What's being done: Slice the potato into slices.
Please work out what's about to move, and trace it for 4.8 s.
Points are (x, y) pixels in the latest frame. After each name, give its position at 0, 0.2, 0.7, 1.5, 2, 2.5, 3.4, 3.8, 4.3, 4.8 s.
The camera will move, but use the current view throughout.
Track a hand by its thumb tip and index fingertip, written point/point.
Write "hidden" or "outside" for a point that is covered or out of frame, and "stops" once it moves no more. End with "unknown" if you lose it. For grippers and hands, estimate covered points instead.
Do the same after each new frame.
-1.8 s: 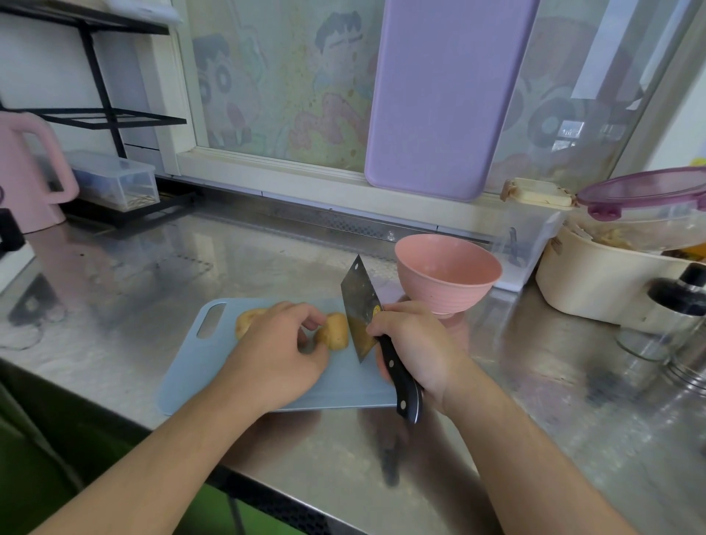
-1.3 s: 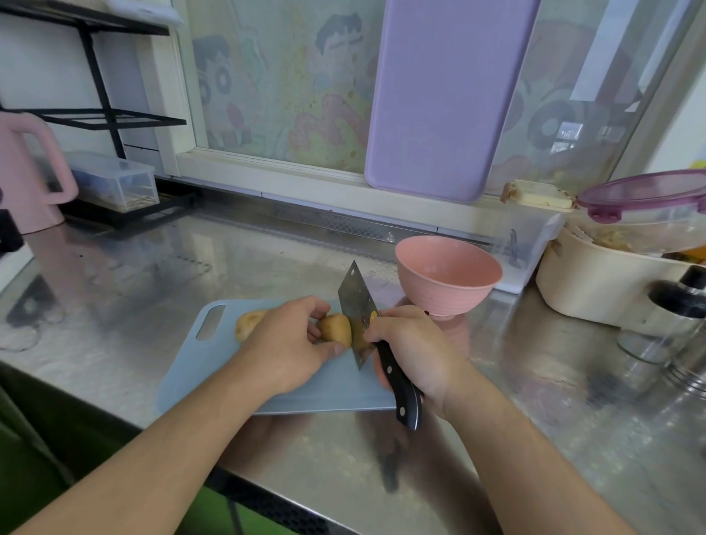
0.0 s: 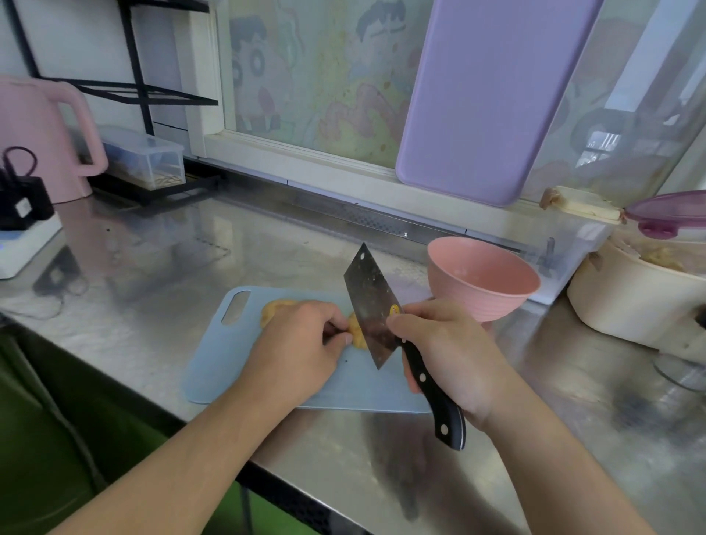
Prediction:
cleaver with black handle: (393, 333) (390, 334) (378, 346) (414, 322) (402, 334) (407, 331) stops
left hand: (346, 332)/(348, 331) (343, 332)/(346, 333) (340, 330)/(346, 332) (356, 338)/(351, 321) (379, 347)/(370, 304) (362, 344)/(375, 313) (344, 340)/(366, 312) (357, 325)/(361, 299) (358, 327)/(350, 304) (354, 327)/(347, 310)
right hand: (397, 321)/(410, 354) (392, 322)/(405, 357) (375, 330)/(406, 361) (414, 312)/(426, 338) (403, 331)/(413, 356) (410, 328)/(420, 348) (413, 357)/(421, 359) stops

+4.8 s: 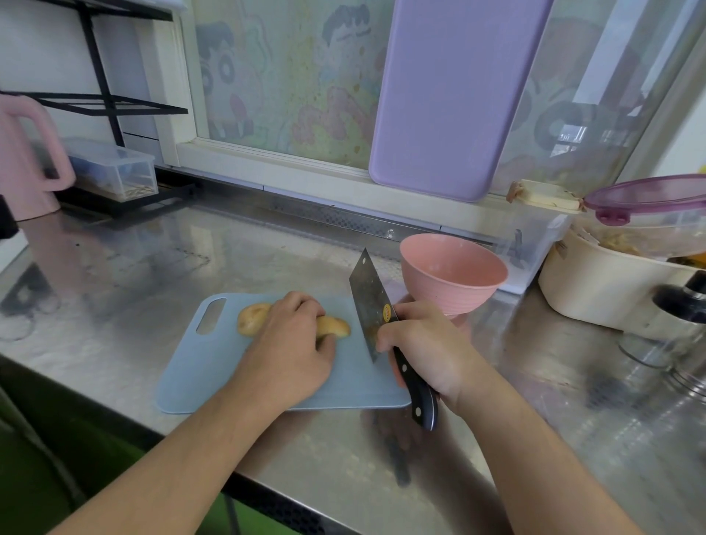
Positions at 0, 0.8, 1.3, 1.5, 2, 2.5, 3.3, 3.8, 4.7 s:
left hand: (331, 327)/(324, 311) (339, 327)/(322, 313) (333, 316)/(321, 315) (330, 311)/(319, 301) (337, 327)/(315, 319) (329, 316)/(327, 312) (337, 338)/(335, 309) (340, 347)/(343, 303) (340, 348)/(351, 311)
right hand: (384, 350)/(393, 352) (379, 352)/(388, 355) stops

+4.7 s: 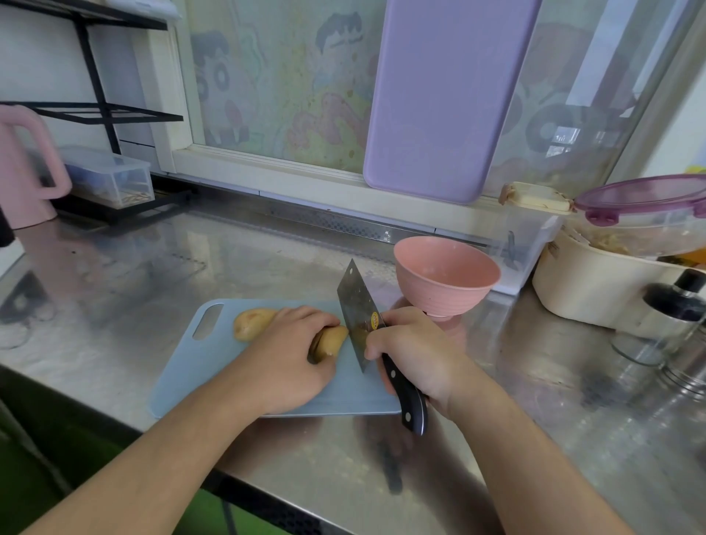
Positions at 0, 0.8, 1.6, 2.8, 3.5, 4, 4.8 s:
left hand: (334, 351)/(345, 313) (335, 352)/(341, 324) (332, 363)/(333, 341) (300, 347)/(338, 336) (291, 344)/(336, 335) (293, 345)/(331, 326) (318, 355)/(325, 342)

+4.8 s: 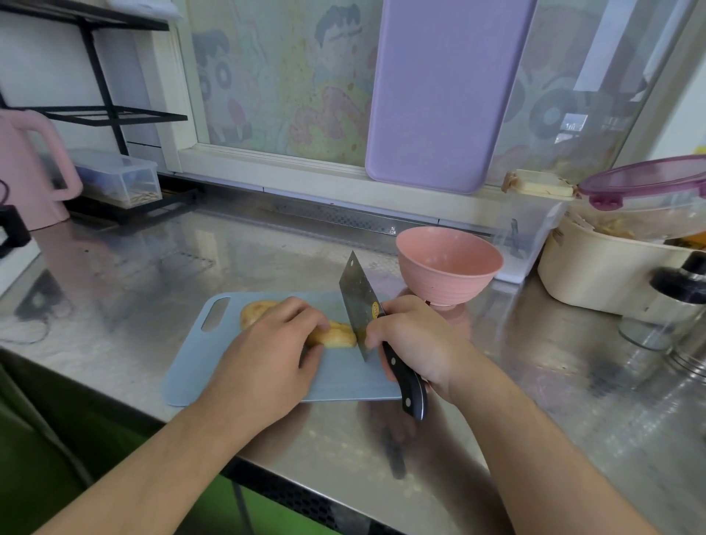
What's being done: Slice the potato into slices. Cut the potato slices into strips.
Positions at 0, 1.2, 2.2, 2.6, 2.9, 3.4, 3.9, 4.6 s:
left hand: (322, 343)/(329, 330) (324, 346)/(324, 339) (323, 304)/(324, 295) (323, 313)/(325, 301) (339, 299)/(337, 306) (346, 327)/(335, 315) (349, 329)/(338, 314) (348, 328)/(334, 305)

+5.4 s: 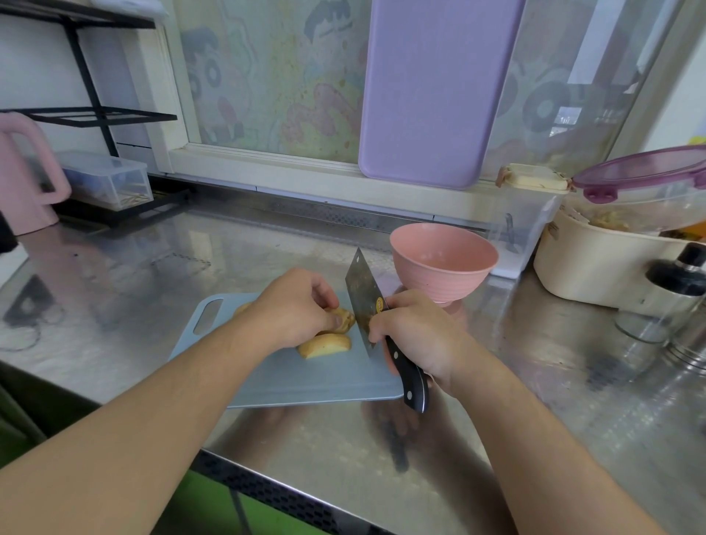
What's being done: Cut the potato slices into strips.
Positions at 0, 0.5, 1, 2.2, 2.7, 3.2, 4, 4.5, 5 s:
cleaver with black handle: (377, 321) (377, 321) (379, 321) (383, 315) (383, 313) (385, 308) (381, 310) (378, 312) (374, 314)
sliced yellow potato: (333, 330) (333, 330) (334, 325) (345, 326) (349, 311) (354, 314) (349, 316) stops
left hand: (344, 322)/(337, 308) (336, 332)/(341, 306) (349, 326)/(338, 313) (344, 361)/(338, 330) (323, 307)/(306, 295) (349, 305)/(351, 302) (350, 314)/(349, 309) (351, 314)/(349, 311) (344, 312)/(348, 312)
right hand: (376, 337)/(383, 340) (375, 339)/(380, 338) (377, 340)/(380, 339) (378, 315)/(388, 328) (379, 310)/(388, 322) (384, 300)/(383, 310) (380, 298)/(379, 309) (377, 294)/(375, 307) (372, 295)/(374, 311)

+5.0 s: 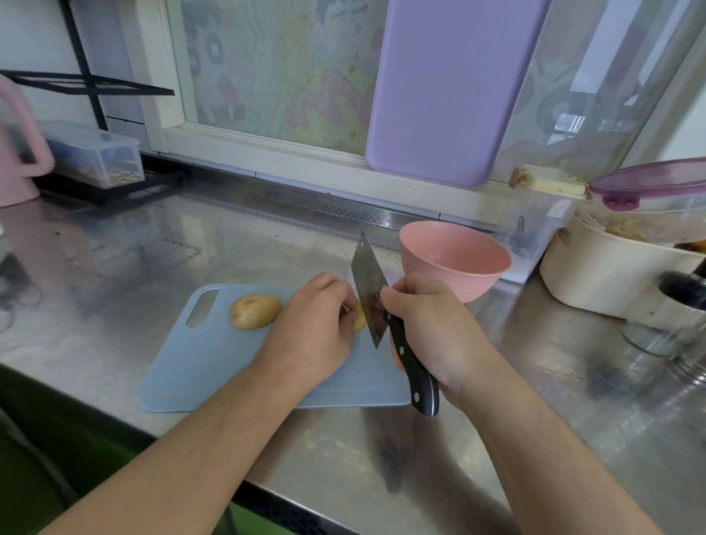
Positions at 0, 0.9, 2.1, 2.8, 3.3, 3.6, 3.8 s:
cleaver with black handle: (385, 314) (379, 312) (395, 304) (383, 310) (383, 320) (378, 328) (376, 327)
right hand: (384, 294)/(385, 311) (377, 299)/(379, 310) (392, 296)/(401, 317) (382, 301)/(387, 321) (380, 310)/(384, 328) (372, 312)/(380, 332) (369, 308)/(374, 326)

